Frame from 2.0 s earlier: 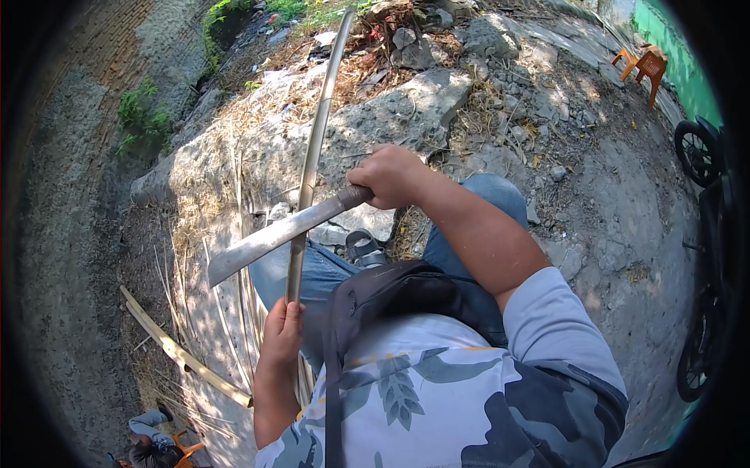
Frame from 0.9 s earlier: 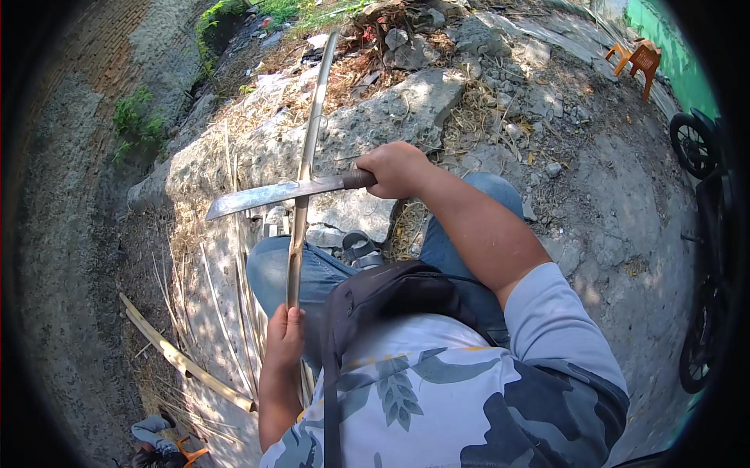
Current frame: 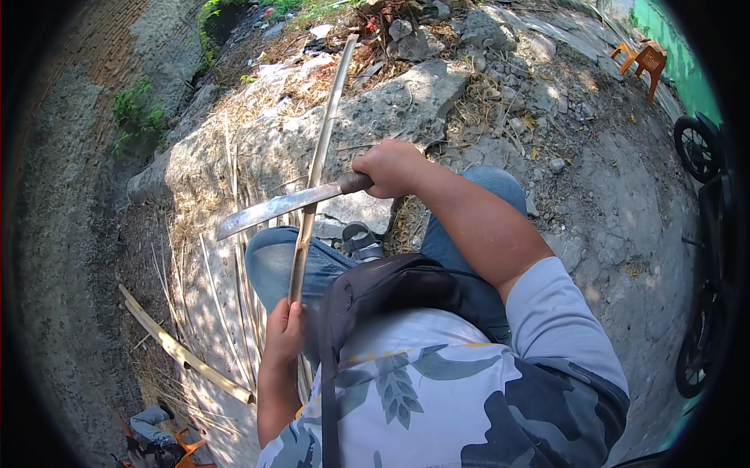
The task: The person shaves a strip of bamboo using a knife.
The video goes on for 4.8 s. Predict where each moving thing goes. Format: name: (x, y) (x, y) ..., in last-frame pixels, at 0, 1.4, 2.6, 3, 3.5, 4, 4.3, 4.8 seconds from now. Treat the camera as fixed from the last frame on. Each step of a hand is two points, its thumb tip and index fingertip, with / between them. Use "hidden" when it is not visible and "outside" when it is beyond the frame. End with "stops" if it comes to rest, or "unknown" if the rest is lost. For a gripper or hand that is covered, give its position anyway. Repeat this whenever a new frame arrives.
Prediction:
long steel knife with dark handle: (302, 199) (298, 218) (301, 197) (297, 208) stops
long bamboo strip: (316, 170) (330, 170) (336, 165) (333, 165) (332, 168) stops

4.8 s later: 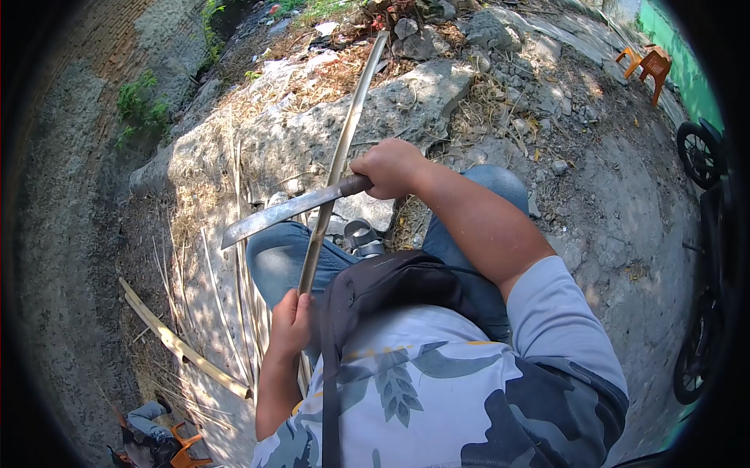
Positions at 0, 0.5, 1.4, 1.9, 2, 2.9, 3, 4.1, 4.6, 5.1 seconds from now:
long steel knife with dark handle: (304, 202) (304, 203) (292, 177) (292, 164) (285, 188) (298, 147) (297, 147) (300, 153) (292, 214) (299, 168)
long bamboo strip: (336, 167) (337, 168) (314, 155) (297, 148) (296, 147) (300, 140) (299, 135) (315, 141) (311, 154) (312, 150)
left hand: (305, 296)/(310, 301) (306, 295)/(310, 302) (285, 302)/(294, 310) (280, 297)/(289, 307) (285, 292)/(295, 302) (283, 301)/(290, 311) (281, 298)/(288, 309) (284, 299)/(293, 308) stops
right hand: (373, 186)/(370, 179) (374, 187)/(371, 179) (373, 166)/(375, 156) (375, 162)/(377, 152) (367, 175)/(368, 164) (382, 153)/(383, 146) (381, 155)/(382, 148) (382, 154)/(382, 146) (365, 185)/(366, 178) (377, 164)/(375, 154)

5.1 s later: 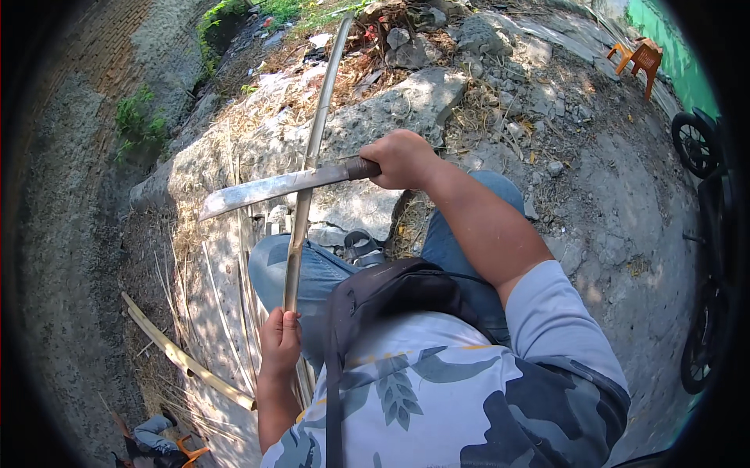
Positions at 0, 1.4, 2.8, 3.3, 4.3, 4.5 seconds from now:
long steel knife with dark handle: (298, 181) (301, 220) (306, 192) stops
long bamboo strip: (309, 164) (320, 170) (320, 174) (321, 175) stops
right hand: (374, 175)/(372, 165) (370, 196)/(367, 189) (378, 185)/(371, 177) stops

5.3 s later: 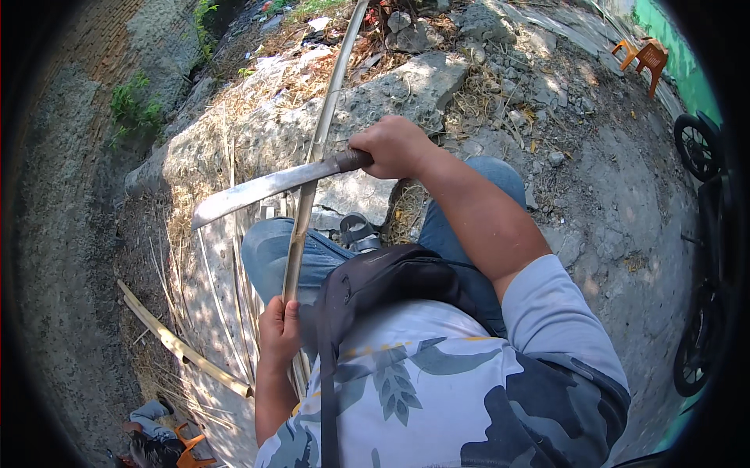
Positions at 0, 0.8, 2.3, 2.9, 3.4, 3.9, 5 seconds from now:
long steel knife with dark handle: (291, 177) (289, 160) (297, 190) (297, 163) (298, 193) stops
long bamboo strip: (316, 149) (316, 143) (324, 157) (324, 152) (326, 160) stops
left hand: (292, 300)/(295, 311) (284, 294)/(293, 304) (294, 295)/(301, 302) (291, 296)/(299, 301) (296, 297)/(303, 302) stops

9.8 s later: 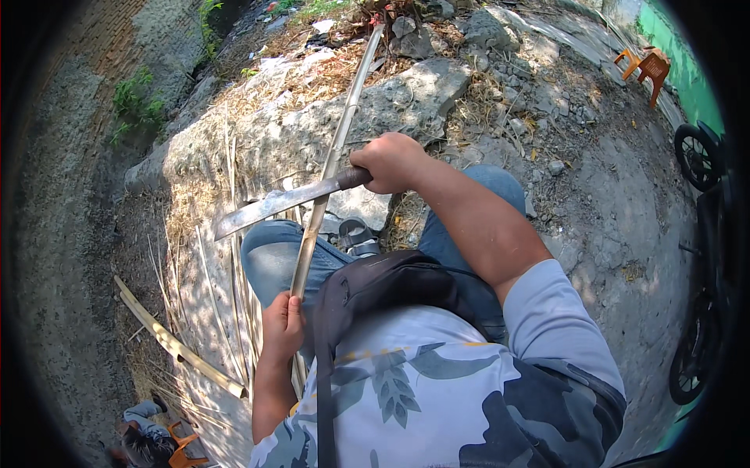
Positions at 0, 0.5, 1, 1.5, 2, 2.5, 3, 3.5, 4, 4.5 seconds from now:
long steel knife with dark handle: (299, 195) (300, 194) (302, 195) (302, 194) (296, 163) (292, 205) (296, 196) stops
long bamboo strip: (332, 163) (331, 164) (332, 166) (331, 165) (329, 147) (328, 159) (332, 158) (333, 161) stops
right hand: (372, 179)/(369, 172) (372, 180)/(369, 172) (372, 181)/(368, 175) (373, 182)/(368, 176) (377, 163)/(376, 154) (367, 184)/(362, 176) (370, 177)/(368, 170) stops

